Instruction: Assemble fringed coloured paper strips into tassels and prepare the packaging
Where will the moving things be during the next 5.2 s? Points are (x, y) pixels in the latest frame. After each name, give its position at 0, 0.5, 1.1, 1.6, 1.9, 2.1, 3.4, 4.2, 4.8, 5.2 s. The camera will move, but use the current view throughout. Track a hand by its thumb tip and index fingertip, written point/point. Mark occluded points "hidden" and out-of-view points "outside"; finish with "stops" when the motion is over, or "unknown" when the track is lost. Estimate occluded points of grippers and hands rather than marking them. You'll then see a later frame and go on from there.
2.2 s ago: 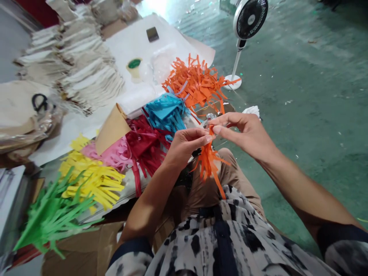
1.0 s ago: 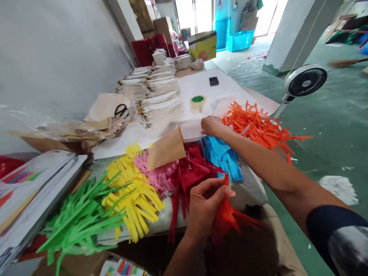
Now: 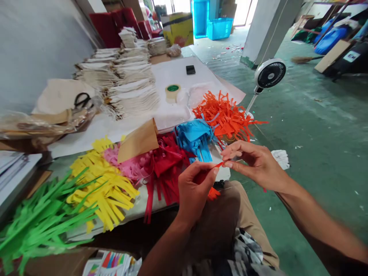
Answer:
orange fringed paper tassel: (210, 178) (216, 184) (222, 188) (222, 184) (224, 183) (230, 184) (239, 166) (262, 128) stops
left hand: (217, 168)/(218, 170) (231, 179)/(233, 182) (239, 183)/(242, 185) (241, 181)/(239, 182) (245, 180)/(241, 180) (248, 184)/(248, 181) (254, 159)/(248, 170) (218, 133)/(219, 137) (218, 126)/(221, 126) (210, 122)/(216, 120)
right hand: (225, 165)/(223, 158) (241, 176)/(239, 174) (248, 183)/(247, 178) (253, 181)/(253, 175) (255, 179)/(253, 174) (254, 181)/(254, 185) (266, 137)/(258, 143) (242, 144)/(238, 140) (225, 127)/(221, 128) (229, 119)/(223, 120)

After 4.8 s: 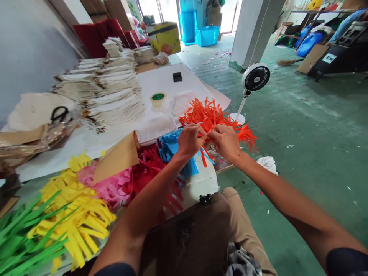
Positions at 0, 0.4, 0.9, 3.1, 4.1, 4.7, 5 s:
orange fringed paper sheet / tassel: hidden (203, 133) (204, 131) (312, 186) (252, 267) (216, 192) (210, 191)
left hand: (202, 135)/(206, 135) (193, 132)/(199, 130) (194, 128)/(200, 127) unknown
right hand: (209, 137)/(206, 137) (213, 129)/(206, 129) (211, 129)/(209, 130) outside (264, 223)/(248, 212) (231, 175)/(231, 174) (233, 193)/(227, 172)

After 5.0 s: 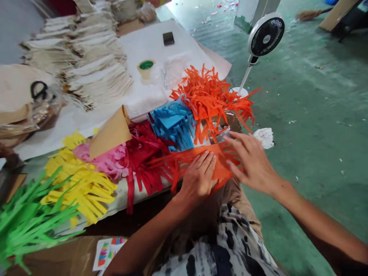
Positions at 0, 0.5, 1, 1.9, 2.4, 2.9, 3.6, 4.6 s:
orange fringed paper sheet / tassel: (205, 163) (209, 158) (207, 158) (216, 154) (214, 151) (211, 155) (216, 162) (212, 163)
left hand: (217, 178)/(218, 159) (200, 170)/(204, 167) (198, 159)/(196, 165) (206, 157)/(212, 157) (210, 167)/(217, 158) (206, 174)/(209, 164) (207, 177)/(213, 170) (202, 172)/(205, 169)
right hand: (226, 164)/(221, 144) (228, 163)/(223, 162) (220, 156)/(223, 157) (230, 150)/(233, 151) (226, 173)/(214, 161) (226, 170)/(215, 160) (249, 164)/(242, 161) (226, 166)/(222, 163)

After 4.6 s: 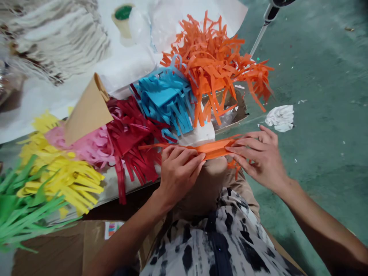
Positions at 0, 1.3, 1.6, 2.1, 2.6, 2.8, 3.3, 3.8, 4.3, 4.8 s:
orange fringed paper sheet / tassel: (214, 150) (218, 147) (207, 149) (213, 148) (212, 153) (212, 152) (211, 151) (209, 152) (213, 153) (213, 152)
left hand: (202, 160)/(205, 157) (212, 153)/(220, 152) (188, 159)/(199, 159) (211, 163)/(216, 152) (205, 163)/(206, 159) (202, 159)/(202, 160) (200, 150)/(194, 155) (192, 161)/(202, 158) (208, 160)/(210, 159) (206, 157)/(205, 157)
right hand: (232, 153)/(227, 150) (247, 151)/(237, 139) (226, 162)/(214, 152) (227, 157)/(218, 153) (229, 154)/(222, 153) (228, 151)/(227, 150) (224, 148)/(228, 148) (230, 157)/(219, 153) (227, 156)/(221, 153) (226, 151)/(223, 150)

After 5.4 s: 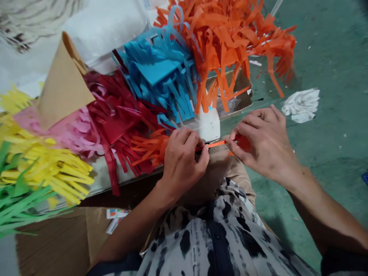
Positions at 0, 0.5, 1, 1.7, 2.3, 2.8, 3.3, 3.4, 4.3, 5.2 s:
orange fringed paper sheet / tassel: (216, 143) (222, 141) (217, 143) (222, 168) (223, 194) (143, 186) (134, 213) (121, 207) (115, 170) (109, 207)
left hand: (205, 145)/(203, 150) (201, 151)/(215, 142) (208, 156)/(215, 145) (219, 175)/(220, 165) (234, 183)/(227, 177) unknown
right hand: (229, 140)/(235, 141) (240, 142)/(230, 137) (231, 154)/(215, 146) (238, 161)/(217, 168) (226, 165)/(208, 159) (206, 148)/(191, 139) unknown

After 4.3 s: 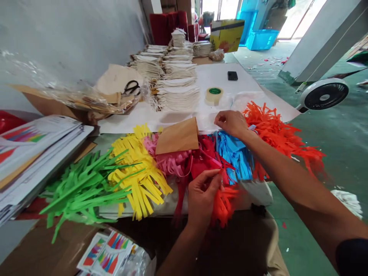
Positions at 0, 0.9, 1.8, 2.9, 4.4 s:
orange fringed paper sheet / tassel: (223, 199) (269, 220) (271, 225) (308, 236) (332, 142)
left hand: (222, 175)/(222, 173) (286, 213)/(293, 216) (293, 227)/(289, 227) (317, 229)/(313, 241) (293, 129)/(290, 123)
right hand: (217, 123)/(216, 124) (318, 218)/(307, 218) (312, 232)/(313, 237) (333, 227)/(321, 237) (325, 124)/(325, 126)

